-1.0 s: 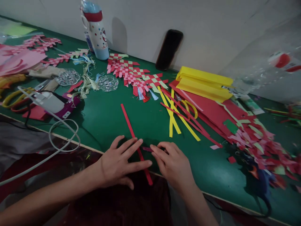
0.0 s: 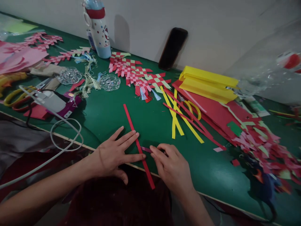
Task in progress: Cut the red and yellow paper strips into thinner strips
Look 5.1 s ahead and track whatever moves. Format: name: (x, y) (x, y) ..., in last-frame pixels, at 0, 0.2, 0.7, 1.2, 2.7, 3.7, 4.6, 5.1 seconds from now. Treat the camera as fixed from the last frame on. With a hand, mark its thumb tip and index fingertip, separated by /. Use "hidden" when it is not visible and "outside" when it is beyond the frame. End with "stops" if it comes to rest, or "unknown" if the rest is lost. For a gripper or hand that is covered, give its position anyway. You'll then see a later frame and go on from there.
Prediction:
red paper strip: (139, 146) (139, 146) (139, 147) (138, 150) (139, 151) (139, 150) (139, 153) (139, 153)
purple craft knife: (149, 150) (151, 148) (148, 146) (149, 152) (146, 147) (144, 143) (143, 144) (143, 141)
right hand: (156, 153)/(151, 147) (156, 151)/(152, 145) (154, 148)/(150, 142) (155, 154)/(150, 148) (151, 150)/(147, 143) (150, 145)/(146, 139) (148, 146)/(144, 140) (147, 142)/(143, 138)

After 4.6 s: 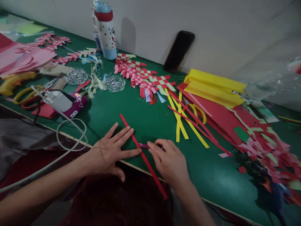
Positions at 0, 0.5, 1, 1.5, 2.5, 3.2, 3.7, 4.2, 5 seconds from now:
red paper strip: (143, 156) (143, 156) (143, 156) (145, 164) hidden (146, 174) (146, 174) hidden hidden
purple craft knife: (147, 146) (146, 143) (145, 141) (145, 151) (142, 145) (145, 150) (144, 150) (142, 147) (140, 141)
right hand: (152, 148)/(148, 142) (151, 145)/(147, 140) (150, 143)/(146, 138) (151, 153)/(146, 146) (148, 146)/(143, 141) (150, 152)/(146, 146) (150, 152)/(145, 145) (148, 148)/(143, 142) (144, 143)/(140, 138)

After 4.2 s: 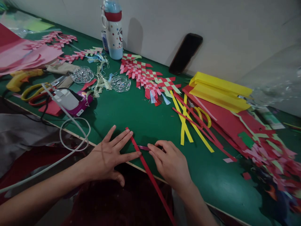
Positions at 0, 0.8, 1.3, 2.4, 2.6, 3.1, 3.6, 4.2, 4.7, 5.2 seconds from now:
red paper strip: hidden hidden hidden (148, 173) (147, 174) (147, 171) (145, 170) (145, 169) (145, 167) (149, 168)
purple craft knife: (147, 149) (144, 142) (144, 142) (141, 137) (142, 135) (139, 134) (140, 134) (142, 132) (138, 131) (155, 124)
right hand: (152, 150)/(148, 144) (149, 144)/(145, 139) (149, 144)/(145, 138) (145, 138)/(142, 133) (146, 137)/(142, 132) (143, 136)/(140, 131) (143, 136)/(140, 131) (145, 134)/(142, 129) (141, 132)/(139, 128) (162, 133)/(159, 126)

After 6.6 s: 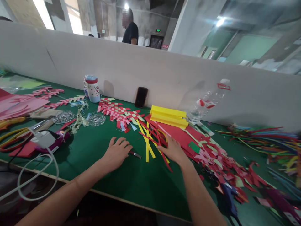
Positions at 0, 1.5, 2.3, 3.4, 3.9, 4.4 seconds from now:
red paper strip: (160, 149) (174, 140) (166, 135) stops
yellow paper strip: (146, 139) (147, 136) (141, 139) (122, 127) (119, 124) (112, 122)
red and yellow handled scissors: (159, 134) (159, 134) (159, 134) (154, 131) (161, 128) (143, 148)
red paper strip: (154, 144) (154, 144) (151, 140) (159, 147) stops
left hand: (127, 153)/(131, 148) (148, 146)/(150, 150) (138, 142)/(141, 139) (132, 136)/(129, 134) (129, 134)/(127, 133) (126, 130)/(124, 129)
right hand: (159, 144)/(164, 134) (180, 138)/(177, 136) (153, 146)/(151, 143) (155, 136)/(156, 131) (156, 133)/(161, 122) (141, 155)/(140, 139)

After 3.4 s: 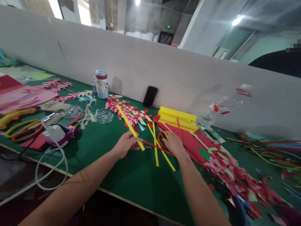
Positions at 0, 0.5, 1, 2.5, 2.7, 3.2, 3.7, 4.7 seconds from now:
yellow paper strip: (131, 127) (127, 124) (121, 121) (122, 120) (122, 120) (124, 120) stops
red and yellow handled scissors: (162, 134) (171, 131) (152, 151) stops
left hand: (141, 137)/(137, 135) (139, 136)/(136, 133) (137, 131)/(134, 130) (137, 132)/(134, 131) stops
right hand: (163, 138)/(163, 133) (166, 137)/(171, 125) (150, 158)/(149, 141) stops

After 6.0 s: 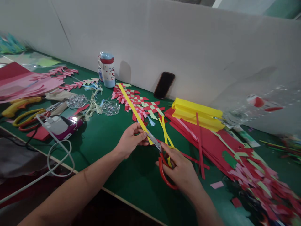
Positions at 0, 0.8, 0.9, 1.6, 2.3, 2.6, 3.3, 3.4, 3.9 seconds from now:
yellow paper strip: (135, 114) (138, 115) (139, 116) (140, 117) (140, 118) (140, 119) (140, 120) (141, 120) (142, 122)
left hand: (150, 132)/(147, 130) (151, 134)/(148, 131) (152, 135)/(148, 132) (154, 137)/(149, 134) (152, 132)/(147, 136) stops

